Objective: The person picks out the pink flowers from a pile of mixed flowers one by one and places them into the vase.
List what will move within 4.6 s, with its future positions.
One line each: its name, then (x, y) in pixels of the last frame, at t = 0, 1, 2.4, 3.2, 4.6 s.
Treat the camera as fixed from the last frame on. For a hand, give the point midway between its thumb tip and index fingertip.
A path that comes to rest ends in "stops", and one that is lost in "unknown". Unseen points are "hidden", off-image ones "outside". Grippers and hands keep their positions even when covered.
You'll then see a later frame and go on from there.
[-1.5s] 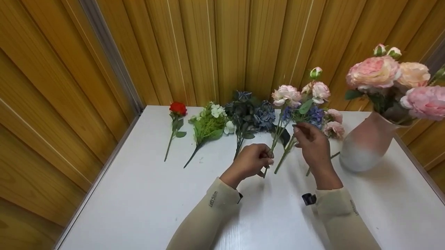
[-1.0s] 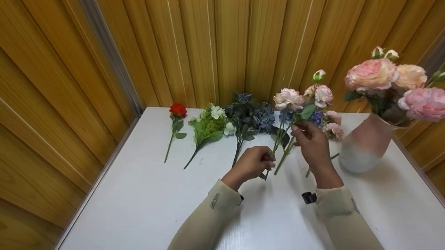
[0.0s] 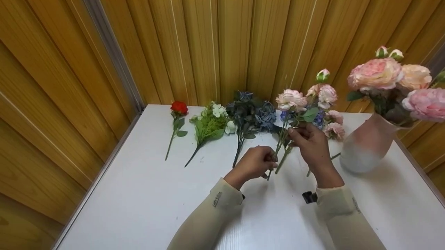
peach-pink peony stem with bud: (303, 109) (305, 107) (347, 89) (377, 81) (386, 85)
right hand: (294, 128) (296, 127) (352, 93) (379, 76) (390, 83)

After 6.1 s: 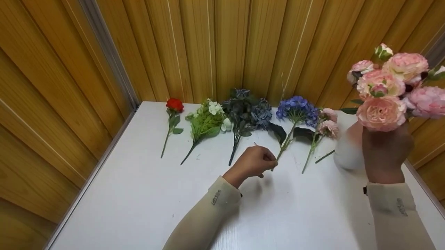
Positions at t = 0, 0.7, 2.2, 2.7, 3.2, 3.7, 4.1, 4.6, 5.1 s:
light pink peony stem with bud: (322, 132) (322, 132) (322, 132) (322, 132) (323, 128) (324, 127) (323, 128) (320, 126) (311, 116)
left hand: (281, 167) (283, 166) (291, 166) (301, 170) (304, 167) (298, 168) (298, 169) (292, 169) (285, 165)
right hand: (380, 110) (329, 131) (327, 132) (328, 132) (328, 132) (328, 132) (327, 133) stops

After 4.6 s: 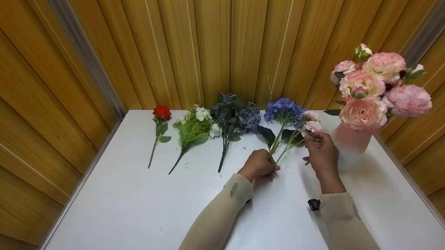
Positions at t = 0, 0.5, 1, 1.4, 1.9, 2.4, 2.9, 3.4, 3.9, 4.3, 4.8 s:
light pink peony stem with bud: (304, 130) (294, 120) (292, 111) (290, 100) (292, 93) (294, 91) (301, 94) (306, 100) (312, 106) (324, 100) (371, 74)
left hand: (282, 172) (275, 169) (273, 166) (273, 163) (275, 163) (278, 165) (278, 168) (281, 171) (280, 168) stops
right hand: (313, 135) (312, 135) (309, 133) (307, 131) (302, 127) (301, 121) (302, 115) (303, 121) (323, 119) (347, 102) (385, 77)

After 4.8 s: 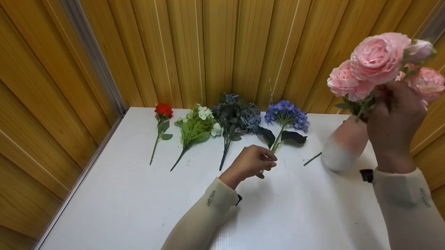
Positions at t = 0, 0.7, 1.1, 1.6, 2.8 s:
light pink peony stem with bud: (372, 78) (372, 74) (363, 85) (367, 92) (373, 102)
right hand: (385, 83) (391, 83) (382, 93) (379, 100) (377, 121)

